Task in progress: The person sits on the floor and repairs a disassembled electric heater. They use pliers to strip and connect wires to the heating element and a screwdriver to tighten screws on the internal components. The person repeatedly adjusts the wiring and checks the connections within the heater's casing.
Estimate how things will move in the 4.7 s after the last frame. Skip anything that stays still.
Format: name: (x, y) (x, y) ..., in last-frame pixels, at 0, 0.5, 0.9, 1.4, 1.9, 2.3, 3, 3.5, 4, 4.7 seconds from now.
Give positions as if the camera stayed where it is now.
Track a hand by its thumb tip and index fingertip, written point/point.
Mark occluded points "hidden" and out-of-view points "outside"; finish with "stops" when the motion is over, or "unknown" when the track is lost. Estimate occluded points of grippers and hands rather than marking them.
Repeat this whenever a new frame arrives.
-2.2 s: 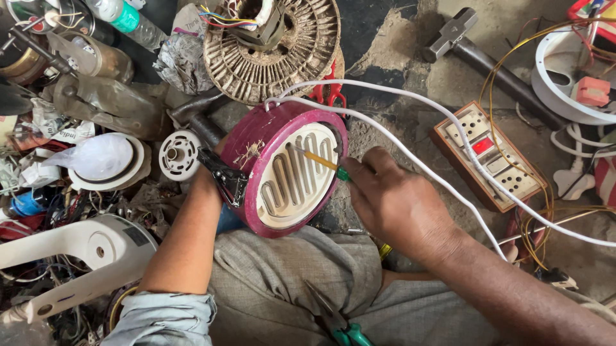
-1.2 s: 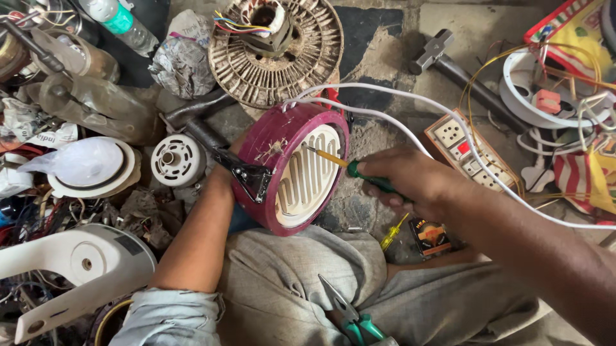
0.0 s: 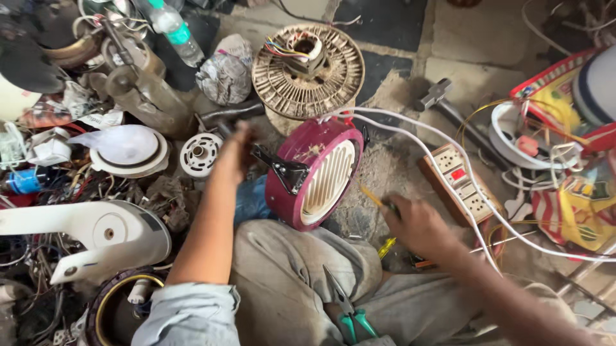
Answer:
round maroon electric heater: (314, 173) (349, 210) (376, 205) (379, 204) (377, 205) (379, 205) (374, 203) (376, 204) (376, 205) (370, 196)
green-handled screwdriver: (383, 204) (410, 231) stops
white power cord: (443, 149) (491, 183) (510, 183) (519, 188) (515, 180) (514, 175) (511, 172) (518, 182) (519, 185) (497, 152)
left hand: (250, 124)/(264, 125) (360, 195)/(340, 192) (422, 251)/(413, 226) (394, 186)/(392, 178) (390, 183)/(388, 177) (398, 187)/(396, 182) (393, 187)/(393, 180) (390, 189)/(391, 179) (391, 190)/(392, 185) (398, 174)/(396, 158)
right hand: (383, 212)/(383, 205) (392, 165)/(379, 166) (420, 179)/(420, 173) (419, 182)/(416, 177) (415, 183)/(413, 176) (443, 157)/(427, 165) (422, 163)/(418, 166) (423, 165)/(419, 159) (418, 176)/(432, 156) (396, 188)/(404, 136)

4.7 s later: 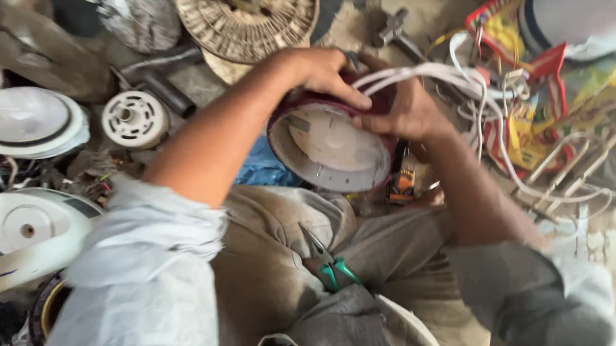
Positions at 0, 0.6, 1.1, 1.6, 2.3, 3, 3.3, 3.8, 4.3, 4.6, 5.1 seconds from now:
round maroon electric heater: (332, 139) (337, 128) (334, 118) stops
green-handled long-nose pliers: (329, 261) (329, 261) (313, 248) (384, 237) (362, 197) (365, 134) (364, 136) (357, 134) (354, 137) (348, 137) (358, 133)
white power cord: (452, 77) (446, 69) (457, 70) (457, 65) (465, 74) stops
left hand: (361, 111)/(353, 93) (354, 85)/(327, 77) (348, 57)/(316, 57) (351, 58)/(322, 48) (346, 42)/(333, 37) (348, 43)/(333, 39) (348, 42)/(332, 39) (347, 44)/(332, 40) (346, 46)/(332, 42) stops
right hand: (360, 128)/(363, 67) (423, 123)/(423, 109) (329, 265)/(333, 255) (388, 276)/(362, 231) (359, 233)/(358, 223) (383, 175)/(380, 149) (382, 175)/(379, 154) (372, 169)/(370, 151) (363, 168)/(354, 161) (354, 171)/(345, 165) (366, 163)/(362, 153)

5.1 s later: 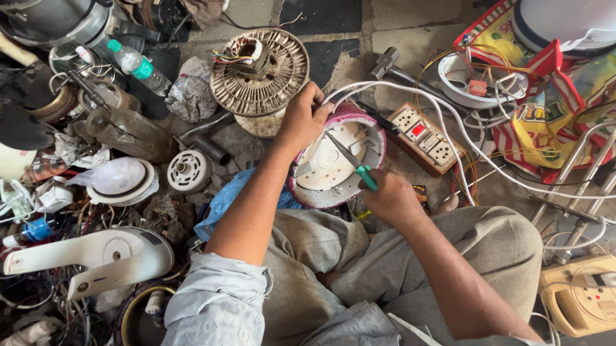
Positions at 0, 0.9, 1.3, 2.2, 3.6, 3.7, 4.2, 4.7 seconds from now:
round maroon electric heater: (337, 156) (336, 157) (336, 157) (339, 156) (340, 158) (340, 162) (338, 163) (348, 183)
green-handled long-nose pliers: (358, 166) (343, 172) (346, 172) (344, 170) (376, 256) (368, 279) (365, 270) (365, 270)
white power cord: (438, 102) (436, 104) (438, 105) (440, 105) (441, 107) (437, 111) (442, 110) (451, 136)
left hand: (332, 105)/(319, 104) (330, 106)/(319, 105) (329, 109)/(317, 105) (327, 105)/(316, 104) (328, 109)/(318, 108) (329, 111)/(319, 109) (333, 111)/(328, 98) (411, 139)/(410, 121)
right hand: (368, 191)/(366, 183) (351, 196)/(349, 192) (359, 188)/(355, 183) (362, 185)/(336, 177) (377, 277)/(376, 258) (383, 310)/(379, 285) (382, 217)/(386, 208) (284, 225)/(284, 198)

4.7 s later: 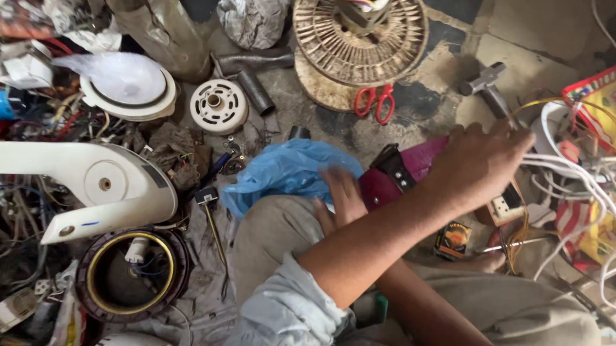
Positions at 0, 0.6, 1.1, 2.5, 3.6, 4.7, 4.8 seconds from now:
round maroon electric heater: (409, 178) (390, 151) (376, 150) (420, 148) (402, 157) stops
green-handled long-nose pliers: (397, 273) (397, 273) (397, 273) (397, 273) (385, 267) (465, 169) (465, 165)
white power cord: (573, 173) (529, 142) (494, 118) (565, 129) (554, 176) (552, 134) (553, 136)
left hand: (512, 156)/(522, 136) (500, 114)/(495, 98) (476, 105)/(474, 90) (443, 87)/(427, 78) (436, 102)/(421, 95) stops
right hand: (318, 202)/(327, 172) (321, 128)/(326, 115) (333, 136)/(335, 133) (415, 122)/(410, 121) (386, 296)/(394, 275) (463, 186)/(466, 173) (464, 180)/(471, 171)

